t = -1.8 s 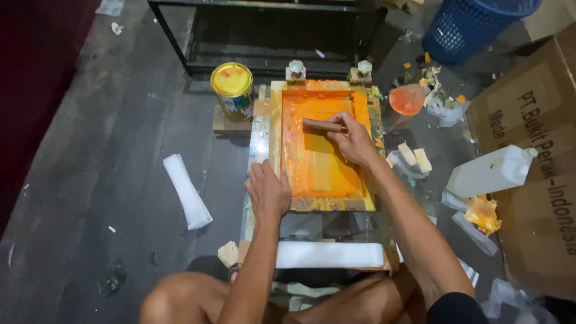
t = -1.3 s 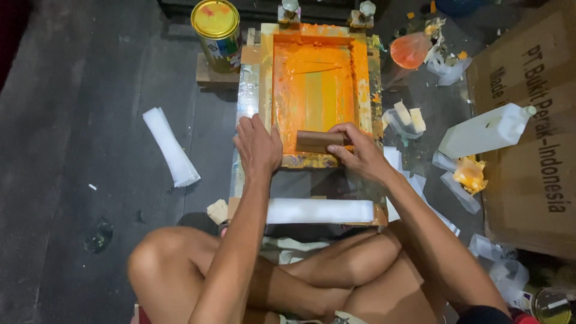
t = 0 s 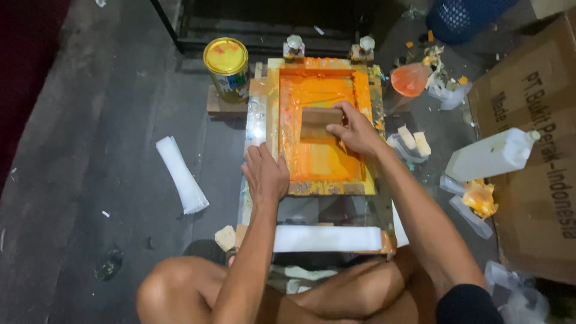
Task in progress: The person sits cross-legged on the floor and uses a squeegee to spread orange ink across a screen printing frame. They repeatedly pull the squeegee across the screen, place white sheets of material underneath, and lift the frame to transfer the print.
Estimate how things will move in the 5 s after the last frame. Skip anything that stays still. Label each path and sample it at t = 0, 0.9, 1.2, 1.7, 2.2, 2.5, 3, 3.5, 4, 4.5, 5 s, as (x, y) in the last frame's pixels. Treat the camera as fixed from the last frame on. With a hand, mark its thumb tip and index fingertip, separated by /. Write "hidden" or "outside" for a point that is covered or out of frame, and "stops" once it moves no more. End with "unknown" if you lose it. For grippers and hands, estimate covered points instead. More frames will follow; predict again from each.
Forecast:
wooden squeegee: (321, 121) (323, 147) (322, 105) (325, 163) (321, 104) (324, 143) (323, 135) (324, 156) (317, 112) (324, 156) (368, 143)
left hand: (282, 154)/(267, 147) (280, 154)/(265, 148) (281, 154)/(266, 146) (278, 150)/(264, 139) (280, 152)/(264, 144) (281, 151)/(266, 144) (281, 150)/(266, 142) (280, 151)/(266, 144) (279, 147)/(266, 142) (279, 145)/(265, 141) (290, 167)/(270, 154)
right hand: (329, 129)/(330, 111) (333, 153)/(331, 137) (329, 110)/(330, 97) (334, 175)/(335, 160) (326, 110)/(329, 99) (329, 150)/(330, 142) (332, 144)/(332, 130) (331, 161)/(332, 150) (324, 119)/(328, 101) (330, 164)/(337, 153) (369, 163)/(387, 158)

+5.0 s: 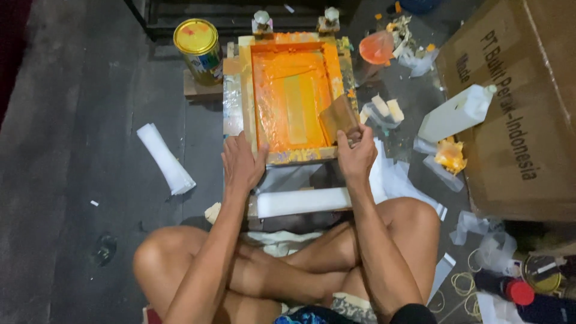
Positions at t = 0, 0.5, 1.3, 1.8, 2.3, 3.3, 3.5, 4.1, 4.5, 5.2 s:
translucent white strip: hidden (297, 159) (279, 130) (116, 123) (145, 164) hidden hidden hidden hidden hidden
translucent white strip: hidden hidden hidden hidden hidden hidden hidden (322, 197) (335, 189) (314, 186)
left hand: (266, 143)/(247, 135) (266, 154)/(241, 126) (268, 165)/(243, 140) (148, 180)/(151, 185) (159, 185)/(166, 191) (308, 222)/(297, 191) (303, 214)/(299, 196) (296, 209)/(292, 190) (296, 213)/(293, 193) (260, 175)/(249, 155)
right hand: (339, 133)/(355, 127) (311, 186)/(310, 177) (320, 122)/(316, 121) (137, 113)/(128, 111) (169, 185)/(164, 184) (360, 190)/(359, 178) (353, 197)/(360, 183) (352, 185)/(355, 186) (381, 171)/(376, 171) (368, 191)/(355, 178)

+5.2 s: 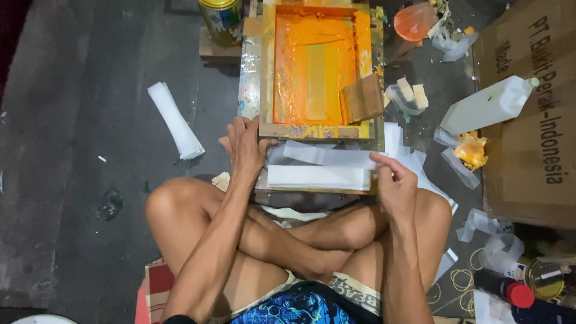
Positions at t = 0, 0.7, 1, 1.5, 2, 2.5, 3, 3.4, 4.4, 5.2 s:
wooden squeegee: (362, 99) (362, 99) (362, 99) (362, 99) (362, 99) (362, 99) (362, 99) (359, 105) (317, 99) (319, 57)
orange-inked screen printing frame: (316, 70) (329, 26) (330, 23) (330, 26) (328, 27) (324, 56) (321, 65) (316, 73) stops
translucent white strip: (329, 157) (312, 106) (314, 98) (319, 98) (315, 97) (316, 126) hidden hidden hidden hidden
left hand: (271, 140)/(262, 118) (278, 60)/(248, 36) (278, 61)/(246, 34) (280, 63)/(250, 37) (279, 66)/(249, 37) (281, 114)/(259, 83) (281, 135)/(263, 109) (271, 74)/(261, 78) (276, 69)/(262, 60) (275, 62)/(262, 52)
right hand: (384, 169)/(372, 154) (316, 158)/(317, 143) (297, 142)/(312, 122) (306, 147)/(319, 125) (304, 146)/(318, 124) (386, 136)/(397, 120) (374, 125)/(381, 118) (362, 114)/(381, 105) (324, 89)/(329, 99) (323, 59)/(323, 44)

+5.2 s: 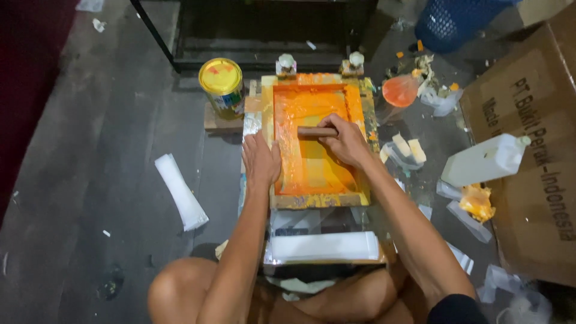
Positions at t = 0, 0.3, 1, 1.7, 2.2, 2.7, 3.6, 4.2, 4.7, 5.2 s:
wooden squeegee: (318, 132) (322, 200) (318, 145) (314, 136) (320, 193) (318, 125) (318, 130) (321, 196) (314, 134) (318, 185)
right hand: (321, 140)/(321, 128) (328, 199)/(325, 184) (322, 153)/(326, 140) (319, 145)/(320, 126) (327, 191)/(333, 180) (323, 138)/(326, 124) (324, 143)/(326, 127) (335, 194)/(332, 183) (322, 145)/(323, 125) (329, 188)/(333, 175)

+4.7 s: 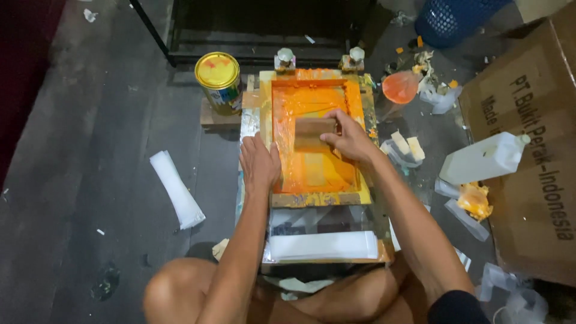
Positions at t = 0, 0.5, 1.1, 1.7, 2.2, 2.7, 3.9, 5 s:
wooden squeegee: (315, 131) (322, 179) (318, 119) (324, 187) (318, 115) (323, 186) stops
right hand: (321, 140)/(323, 120) (329, 185)/(333, 172) (321, 136)/(320, 120) (334, 193)/(331, 178) (319, 130)/(322, 113) (333, 191)/(327, 179) stops

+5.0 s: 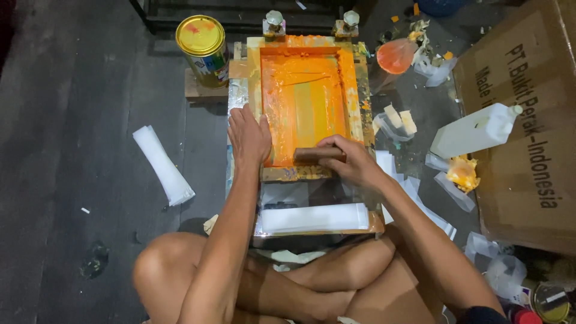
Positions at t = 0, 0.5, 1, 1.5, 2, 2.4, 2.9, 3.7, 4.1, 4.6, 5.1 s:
wooden squeegee: (318, 155) (309, 95) (314, 147) (311, 105) (314, 150) (312, 132) (312, 126) (358, 136) (362, 143) stops
orange-inked screen printing frame: (305, 107) (305, 107) (305, 107) (305, 107) (305, 107) (305, 107) (305, 107) (305, 107) (309, 109) (311, 92) (312, 108)
translucent white strip: hidden hidden hidden hidden hidden hidden hidden hidden hidden (308, 158) (322, 194)
left hand: (263, 117)/(250, 108) (265, 114)/(252, 105) (263, 117)/(248, 106) (266, 107)/(251, 97) (266, 111)/(251, 103) (266, 107)/(250, 98) (265, 103)/(249, 94) (267, 147)/(251, 133) (283, 188)/(253, 143) (279, 143)/(244, 109) (286, 181)/(253, 142)
right hand: (326, 159)/(320, 146) (313, 106)/(312, 91) (324, 156)/(318, 143) (317, 110)/(314, 97) (321, 158)/(317, 144) (317, 138)/(315, 125) (318, 134)/(315, 121) (360, 144)/(373, 137) (351, 194)/(354, 191) (308, 199)/(307, 183) (368, 187)/(388, 171)

